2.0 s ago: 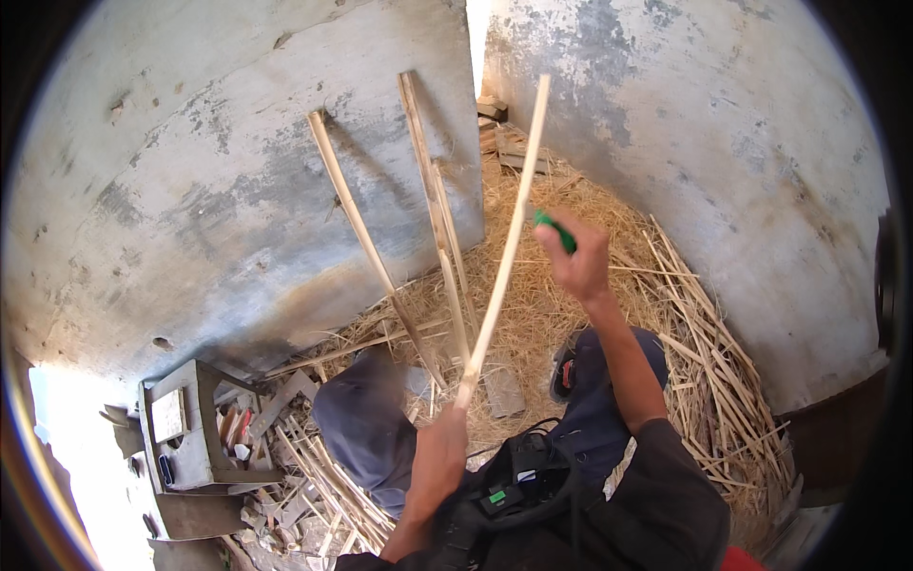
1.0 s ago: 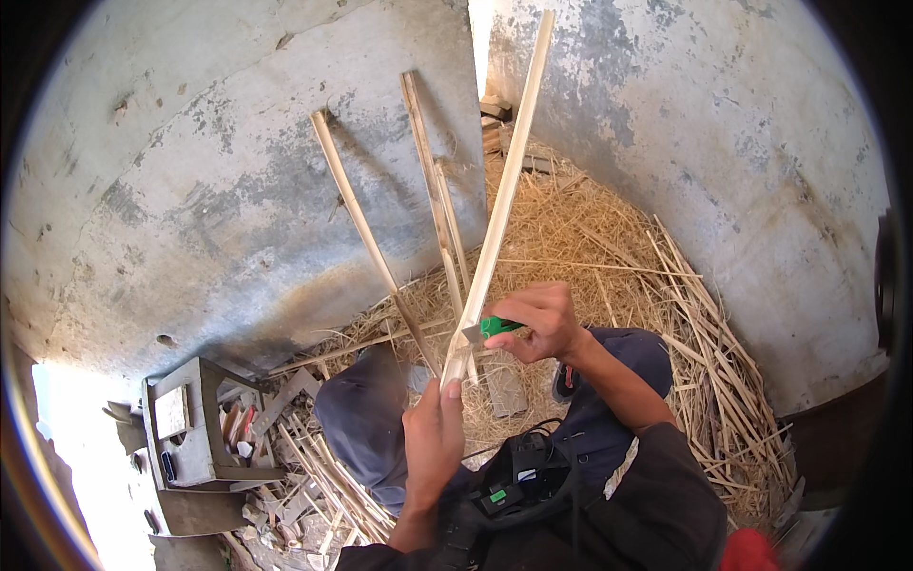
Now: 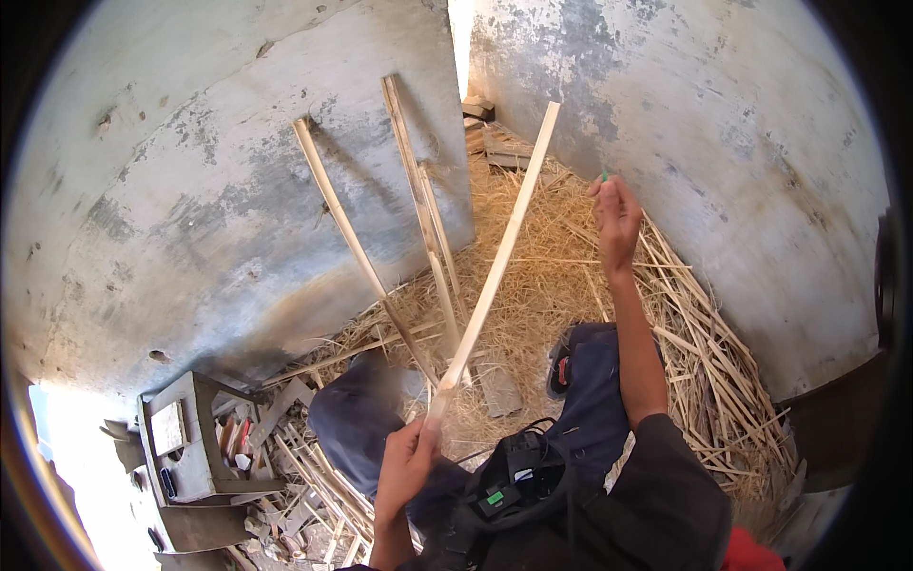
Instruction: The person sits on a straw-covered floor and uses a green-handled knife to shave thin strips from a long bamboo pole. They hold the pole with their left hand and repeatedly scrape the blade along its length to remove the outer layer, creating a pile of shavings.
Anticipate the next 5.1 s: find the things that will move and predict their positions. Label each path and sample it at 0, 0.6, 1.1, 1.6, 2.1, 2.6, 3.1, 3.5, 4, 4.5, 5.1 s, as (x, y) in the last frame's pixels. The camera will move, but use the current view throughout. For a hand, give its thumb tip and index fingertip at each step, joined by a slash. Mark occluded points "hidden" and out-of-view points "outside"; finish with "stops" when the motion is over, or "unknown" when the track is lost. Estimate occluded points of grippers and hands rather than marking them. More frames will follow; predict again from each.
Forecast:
long pale bamboo strip: (496, 271) (468, 219) (458, 213) (458, 217) (474, 235) (518, 269) (471, 233) (466, 211) (457, 210) (450, 226) (463, 270)
green-handled knife: (605, 180) (476, 332) (475, 348) (474, 348) (509, 270) (595, 168) (501, 290) (472, 343) (469, 339) (468, 327) (578, 171)
left hand: (435, 419)/(438, 447) (431, 383)/(446, 397) (432, 379)/(452, 392) (430, 381)/(448, 402) (440, 391)/(450, 424) (463, 424)/(466, 452) (438, 392)/(446, 417) (438, 383)/(447, 388) (436, 387)/(446, 390) (433, 391)/(446, 400) (445, 425)/(453, 439)
right hand: (598, 186)/(584, 192) (469, 354)/(473, 322) (468, 371)/(472, 340) (465, 372)/(471, 336) (481, 298)/(494, 276) (588, 176)/(573, 181) (487, 302)/(497, 292) (461, 366)/(472, 337) (459, 360)/(469, 330) (456, 346)/(470, 320) (576, 176)/(564, 187)

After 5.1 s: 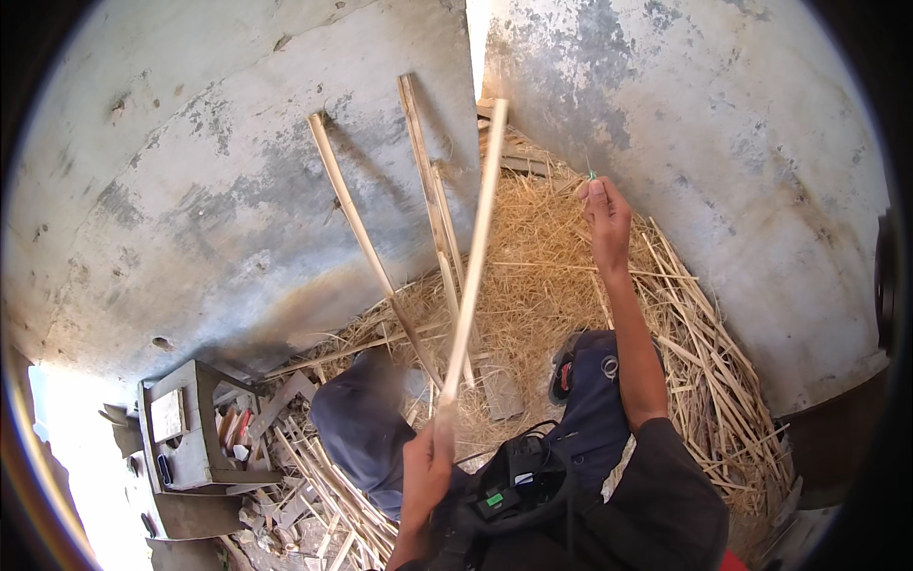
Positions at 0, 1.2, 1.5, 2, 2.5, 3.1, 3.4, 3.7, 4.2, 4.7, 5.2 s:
long pale bamboo strip: (474, 271) (471, 222) (470, 219) (468, 221) (465, 234) (467, 258) (485, 299) (460, 257) (495, 255) (457, 250) (462, 249)
green-handled knife: (592, 178) (480, 344) (482, 339) (481, 336) (485, 315) (507, 252) (611, 167) (537, 245) (523, 267) (539, 298) (518, 269)
left hand: (447, 425)/(455, 440) (441, 385)/(450, 403) (441, 385)/(450, 400) (437, 384)/(445, 399) (435, 393)/(443, 408) (435, 407)/(441, 423) (442, 436)/(447, 452) (426, 406)/(434, 424) (462, 385)/(462, 389) (444, 369)/(444, 377) (450, 376)/(451, 384)
right hand: (590, 183)/(577, 193) (471, 365)/(477, 335) (471, 360)/(479, 331) (468, 356)/(484, 324) (470, 333)/(485, 307) (490, 262)/(497, 245) (586, 155)/(584, 153) (521, 246)/(520, 244) (488, 286)/(477, 269) (535, 309)/(542, 269) (515, 279)/(517, 268)

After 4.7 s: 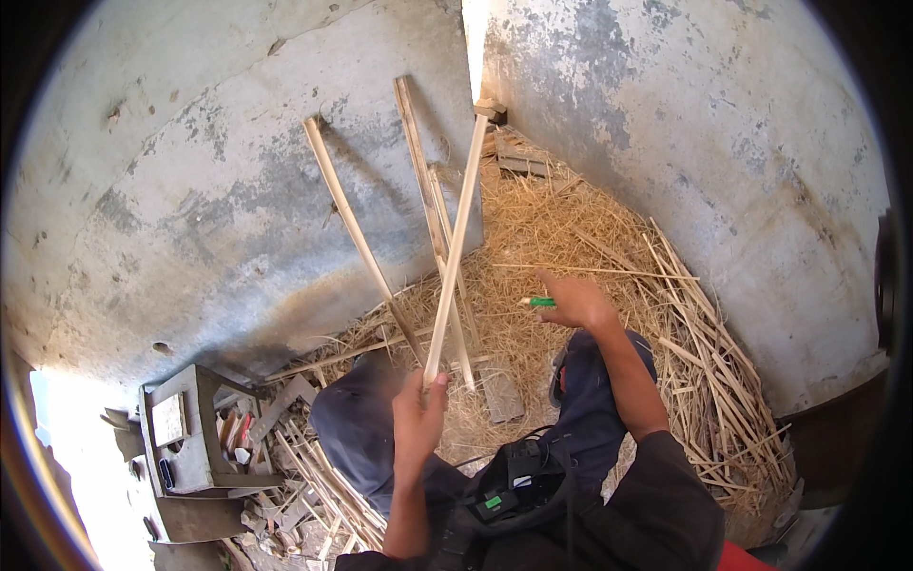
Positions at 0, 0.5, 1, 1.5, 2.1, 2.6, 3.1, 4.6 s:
long pale bamboo strip: (455, 254) (460, 254) (465, 242) (464, 242) (465, 243) (514, 283) (462, 244) (446, 235)
green-handled knife: (538, 301) (517, 273) (482, 341) (475, 352) (488, 327) (557, 247) (474, 351) (458, 364)
left hand: (443, 375)/(443, 382) (448, 381)/(450, 389) (451, 377)/(462, 390) (450, 375)/(459, 365) (450, 382)/(453, 381) (471, 417)/(466, 422) (442, 384)/(455, 393) (444, 379)/(437, 377)
right hand: (535, 312)/(541, 272) (514, 283)/(515, 272) (475, 360)/(483, 334) (467, 372)/(478, 346) (474, 350)/(487, 324) (540, 252)/(544, 254) (464, 367)/(473, 344) (452, 379)/(462, 357)

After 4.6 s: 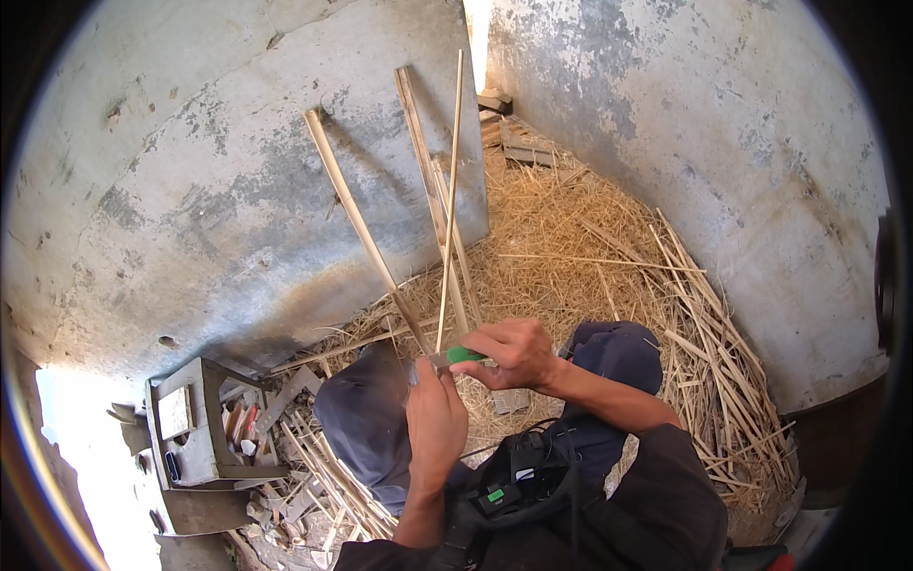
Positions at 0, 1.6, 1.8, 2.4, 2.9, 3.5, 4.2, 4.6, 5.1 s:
long pale bamboo strip: (449, 226) (453, 230) (464, 225) (468, 225) (464, 228) (482, 260) (490, 295) (479, 253) (489, 232)
green-handled knife: (461, 355) (486, 331) (477, 344) (485, 327) (481, 324) (512, 269) (592, 201) (515, 294) (488, 334)
left hand: (447, 371)/(440, 368) (439, 376)/(442, 382) (445, 375)/(446, 378) (448, 376)/(449, 387) (444, 379)/(444, 390) (458, 396)/(452, 402) (461, 423)/(453, 426) (454, 394)/(446, 396) (464, 378)/(452, 379)
right hand: (455, 370)/(465, 348) (477, 349)/(485, 326) (468, 362)/(478, 337) (474, 343)/(483, 316) (471, 341)/(482, 317) (497, 279)/(508, 266) (577, 197)/(578, 199) (499, 306)/(505, 285) (475, 353)/(488, 329)

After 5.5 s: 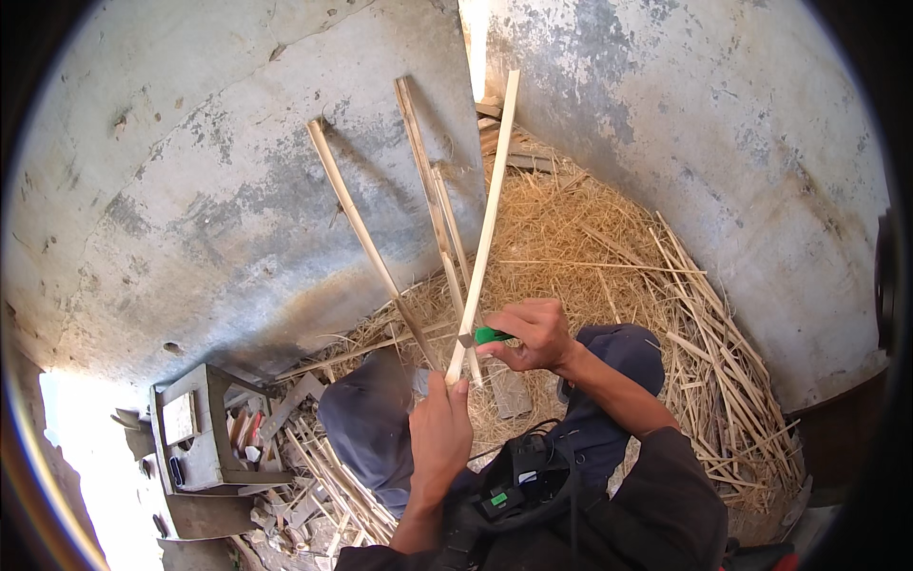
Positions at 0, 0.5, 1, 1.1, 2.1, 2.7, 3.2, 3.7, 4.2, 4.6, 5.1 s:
long pale bamboo strip: (486, 240) (490, 259) (494, 287) (506, 293) (475, 270) (470, 256) (452, 233) (456, 231) (447, 228) (446, 233) (451, 239)
green-handled knife: (488, 335) (504, 300) (536, 242) (552, 217) (531, 297) (518, 275) (476, 351) (468, 365) (466, 369) (466, 362) (473, 348)
left hand: (462, 381)/(452, 388) (463, 396)/(452, 404) (463, 423)/(450, 424) (464, 430)/(452, 431) (442, 402)/(432, 406) (443, 393)/(434, 394) (447, 385)/(449, 378) (448, 390)/(445, 377) (444, 389)/(445, 379) (445, 391)/(441, 383) (447, 394)/(443, 391)
right hand: (476, 352)/(488, 326) (492, 314)/(503, 296) (524, 242)/(528, 235) (538, 220)/(541, 220) (531, 301)/(519, 283) (510, 284)/(511, 271) (465, 368)/(469, 344) (462, 382)/(466, 353) (459, 387)/(463, 358) (460, 380)/(467, 351) (467, 353)/(476, 331)

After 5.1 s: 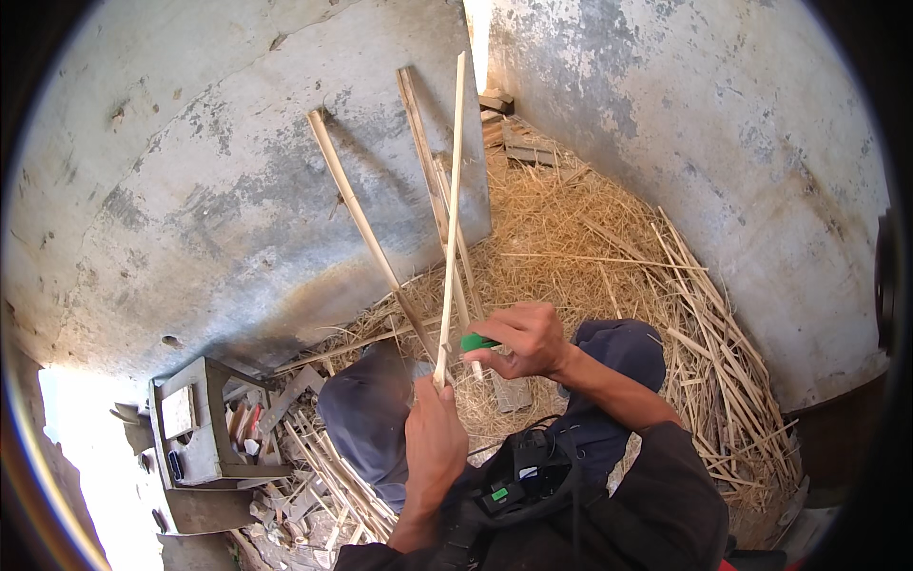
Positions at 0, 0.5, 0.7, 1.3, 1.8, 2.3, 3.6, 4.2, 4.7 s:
long pale bamboo strip: (452, 231) (452, 231) (466, 224) (468, 212) (466, 217) (526, 293) (466, 225) (485, 262) (492, 227)
green-handled knife: (475, 343) (499, 315) (478, 349) (476, 353) (474, 353) (575, 215) (477, 347) (560, 242) (490, 344)
left hand: (448, 389)/(443, 386) (446, 389)/(438, 379) (455, 386)/(443, 375) (455, 390)/(446, 376) (450, 394)/(445, 380) (474, 434)/(469, 426) (444, 395)/(452, 385) (457, 411)/(452, 403) (463, 393)/(446, 379)
right hand: (468, 347)/(478, 325) (488, 326)/(492, 303) (468, 367)/(475, 341) (465, 372)/(476, 343) (463, 369)/(474, 342) (556, 212)/(554, 213) (467, 366)/(479, 337) (541, 244)/(544, 240) (476, 366)/(487, 338)

